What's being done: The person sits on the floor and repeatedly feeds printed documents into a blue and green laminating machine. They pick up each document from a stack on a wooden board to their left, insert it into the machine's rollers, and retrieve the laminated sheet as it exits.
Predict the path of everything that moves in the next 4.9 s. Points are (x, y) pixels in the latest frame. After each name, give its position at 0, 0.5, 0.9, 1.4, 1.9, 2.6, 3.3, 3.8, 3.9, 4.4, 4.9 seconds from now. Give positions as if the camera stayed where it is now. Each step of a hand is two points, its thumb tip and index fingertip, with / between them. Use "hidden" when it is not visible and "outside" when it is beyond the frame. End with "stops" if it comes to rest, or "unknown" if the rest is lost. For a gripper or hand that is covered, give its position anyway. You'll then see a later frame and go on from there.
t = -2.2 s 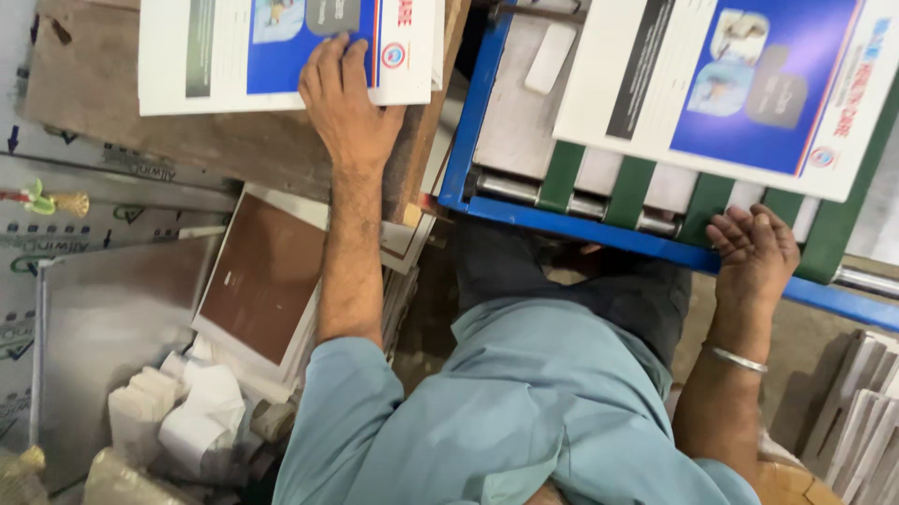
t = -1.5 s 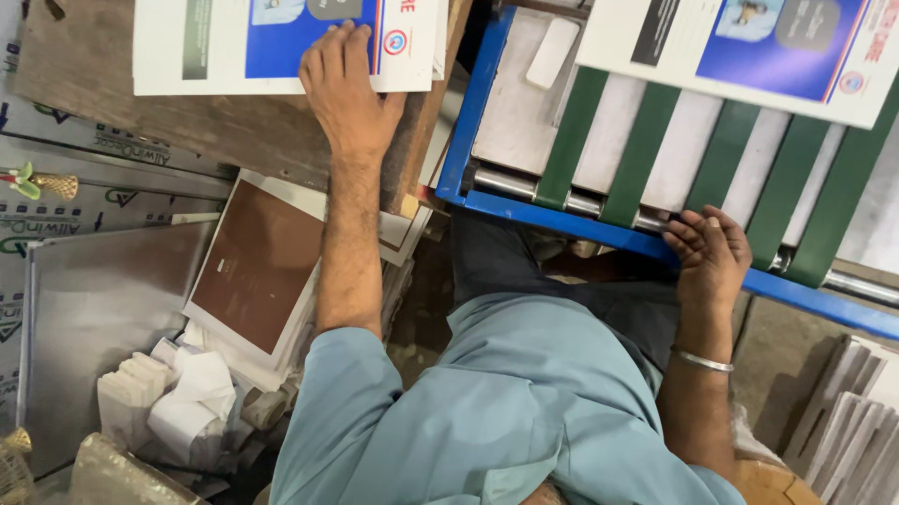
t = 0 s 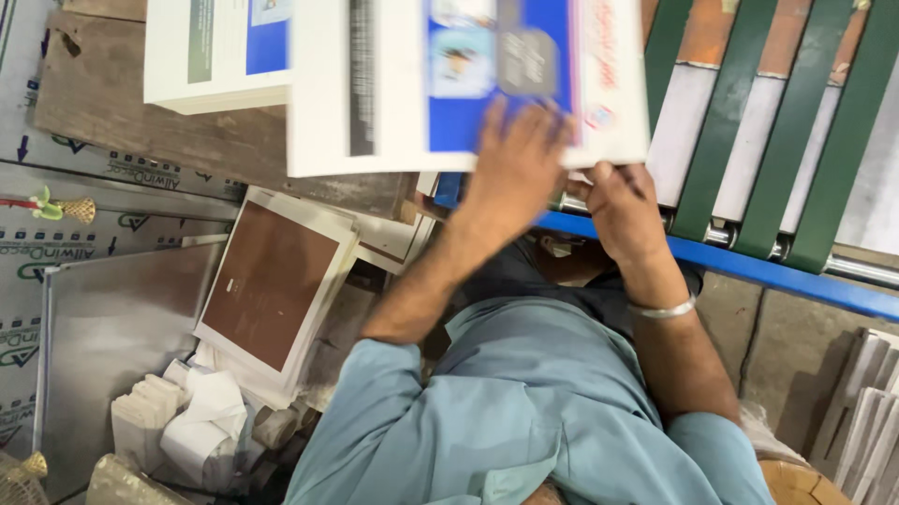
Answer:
printed health care sheet: (468, 70) (735, 68) (718, 67) (701, 37) outside outside hidden hidden hidden hidden hidden
printed health care sheet: (218, 42) (218, 42) (290, 33) (280, 42) (278, 45) (513, 48) (688, 71) (682, 88) (685, 81) (693, 48) (695, 18)
printed health care sheet: hidden hidden hidden hidden hidden (236, 61) (283, 60) (279, 51) (280, 49) (280, 50) (280, 56)
left hand: (550, 165)/(553, 114) (402, 83)/(373, 34) (393, 78)/(376, 49) (391, 78)/(372, 53) (368, 85)/(355, 52) (558, 165)/(555, 96) (399, 91)/(380, 44) (392, 88)/(367, 45) (396, 89)/(365, 46) (387, 81)/(361, 55) (392, 89)/(361, 57)
right hand: (608, 167)/(602, 138) (837, 159)/(854, 142) (806, 191)/(827, 176) (798, 128)/(786, 115) (742, 158)/(730, 152) (644, 110)/(660, 79) (813, 174)/(836, 167) (763, 241)/(785, 225) (768, 230)/(791, 215) (791, 155)/(803, 137) (774, 172)/(759, 168)

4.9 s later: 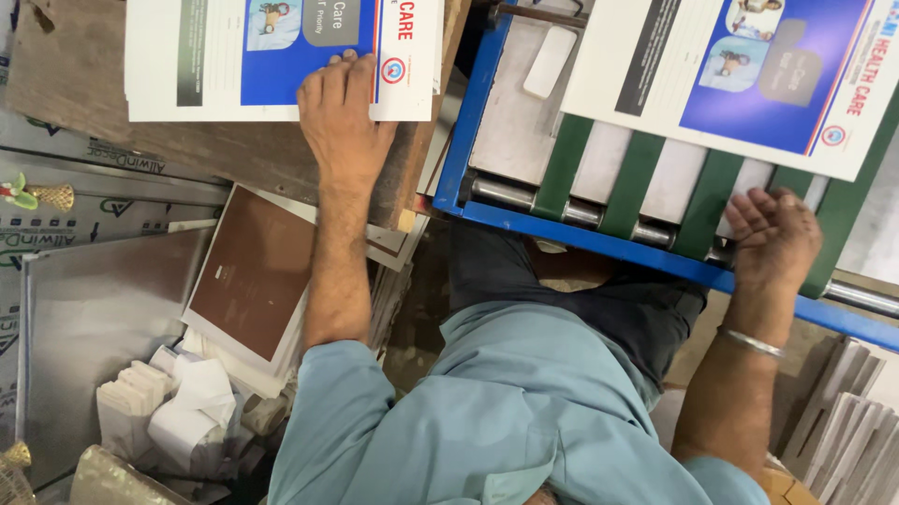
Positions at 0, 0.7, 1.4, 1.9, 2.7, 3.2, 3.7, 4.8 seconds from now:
printed health care sheet: (281, 53) (466, 91) (742, 73) (720, 104) (730, 95) (740, 57) (740, 57) hidden
printed health care sheet: hidden (204, 60) (278, 54) (278, 49) (280, 45) (280, 47) (258, 44) (696, 77)
left hand: (401, 92)/(369, 57) (568, 197)/(573, 132) (400, 87)/(389, 48) (409, 84)/(387, 41) (398, 73)/(375, 45) (407, 77)/(373, 45) (343, 71)/(342, 29) outside
right hand: (792, 194)/(777, 188) (613, 155)/(611, 121) (872, 176)/(884, 165) (819, 229)/(842, 219) (826, 188)/(840, 179) (797, 194)/(779, 183) (745, 198)/(732, 189) (805, 179)/(828, 165)

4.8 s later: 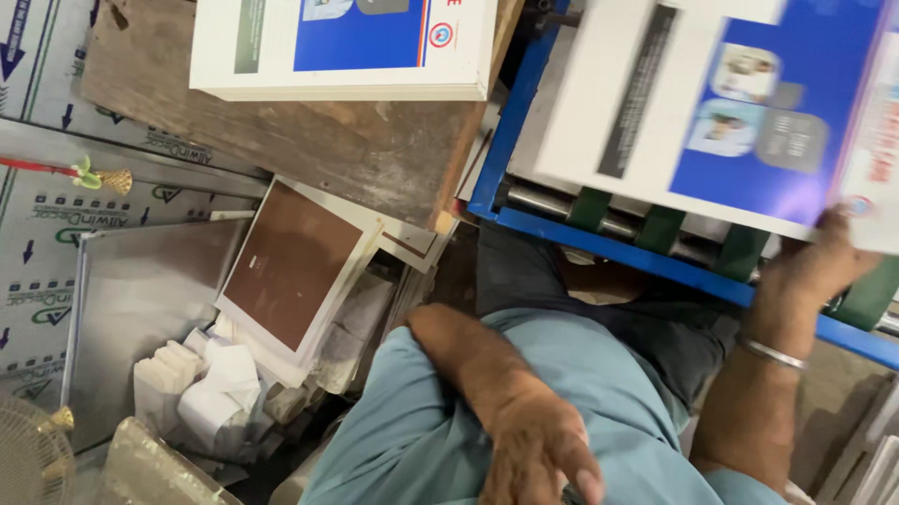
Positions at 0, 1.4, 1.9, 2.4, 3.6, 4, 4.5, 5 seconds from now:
printed health care sheet: (730, 98) (772, 99) (772, 78) (760, 51) hidden hidden hidden hidden
printed health care sheet: (341, 38) (341, 38) (341, 38) (336, 51) (752, 88) (752, 121) (747, 125) (758, 100)
right hand: (840, 205)/(865, 192) (876, 222)/(898, 221) (862, 185)/(850, 172) (807, 218)/(798, 207) (883, 186)/(893, 162) (859, 258)/(877, 253) (845, 251)/(856, 242) (834, 215)/(827, 200)

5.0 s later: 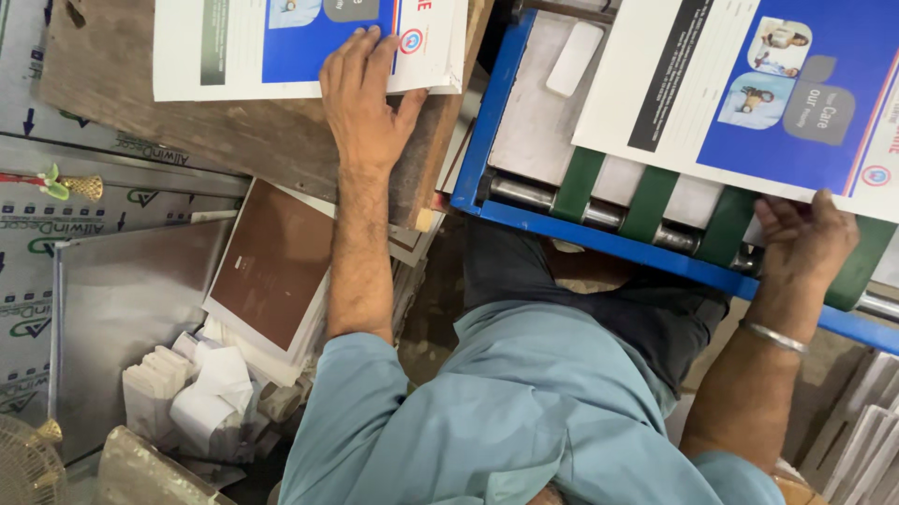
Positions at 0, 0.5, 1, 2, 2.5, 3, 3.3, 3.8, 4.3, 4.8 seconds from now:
printed health care sheet: (751, 81) (751, 46) (751, 46) hidden hidden hidden hidden hidden hidden hidden
printed health care sheet: (305, 42) (290, 57) (467, 102) (742, 102) (725, 134) (728, 105) (739, 91) (770, 67) (770, 67) hidden
printed health care sheet: hidden hidden (224, 80) (308, 71) (309, 61) (308, 63) (311, 64) (279, 73) (567, 111) (725, 113)
left hand: (425, 80)/(393, 38) (393, 67)/(381, 29) (599, 191)/(605, 126) (425, 89)/(411, 50) (432, 95)/(399, 47) (427, 88)/(391, 43) (422, 84)/(395, 54) (398, 86)/(388, 46) (586, 330)/(591, 294) outside/(626, 481)
right hand: (828, 194)/(820, 179) (791, 201)/(778, 192) (641, 147)/(638, 116) (889, 223)/outside (825, 271)/(855, 244) (854, 213)/(867, 190) (839, 213)/(828, 195) (732, 193)/(718, 178) (734, 156)/(750, 124) (892, 243)/(889, 221)

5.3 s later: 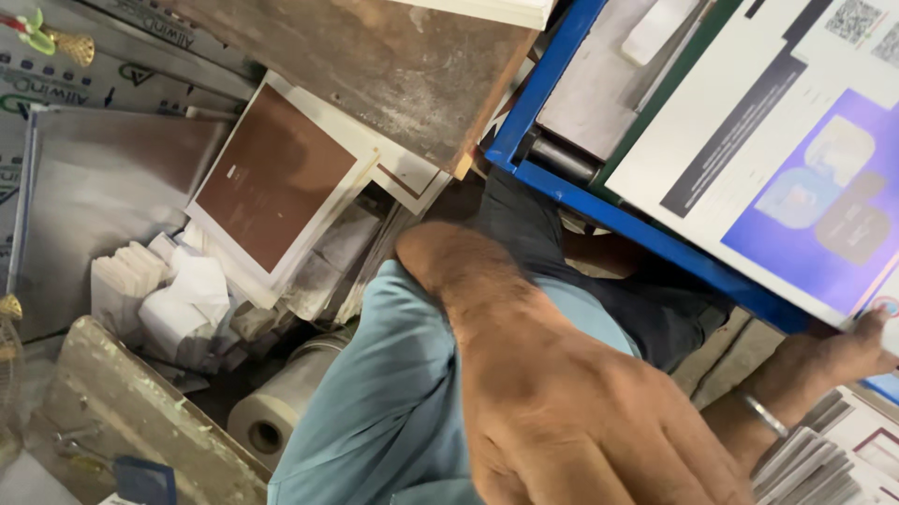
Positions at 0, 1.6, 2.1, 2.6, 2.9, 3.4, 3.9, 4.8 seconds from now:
printed health care sheet: (780, 147) (787, 79) (851, 14) (851, 14) (851, 14) hidden hidden hidden
printed health care sheet: (485, 6) hidden hidden outside (569, 26) (779, 109) (774, 144) (795, 115)
left hand: outside (633, 227)/(653, 196) unknown
right hand: (882, 306)/outside outside/(874, 198) (870, 208)/(852, 192) (770, 205)/(754, 192) (671, 153)/(661, 119) outside (824, 279)/(848, 269) (857, 206)/(859, 190)

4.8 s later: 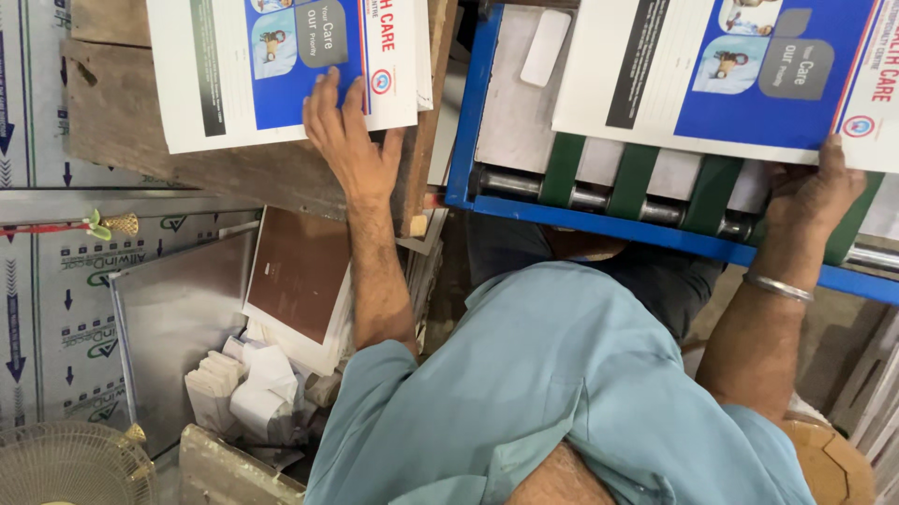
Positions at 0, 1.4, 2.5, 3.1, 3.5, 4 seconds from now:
printed health care sheet: (730, 67) outside hidden hidden hidden hidden
printed health care sheet: (284, 63) (424, 97) (722, 90) (724, 66) (730, 41) (736, 14)
printed health care sheet: hidden (193, 104) (263, 90) (267, 82) (268, 91) (265, 104)
left hand: (407, 111)/(362, 80) (547, 164)/(532, 113) (382, 112)/(365, 79) (399, 110)/(364, 79) (409, 113)/(358, 79) (391, 112)/(358, 87)
right hand: (837, 133)/(836, 114) (567, 153)/(549, 140) (819, 216)/(833, 198) (842, 161)/(860, 158) (842, 131)/(855, 102) (805, 163)/(805, 154)

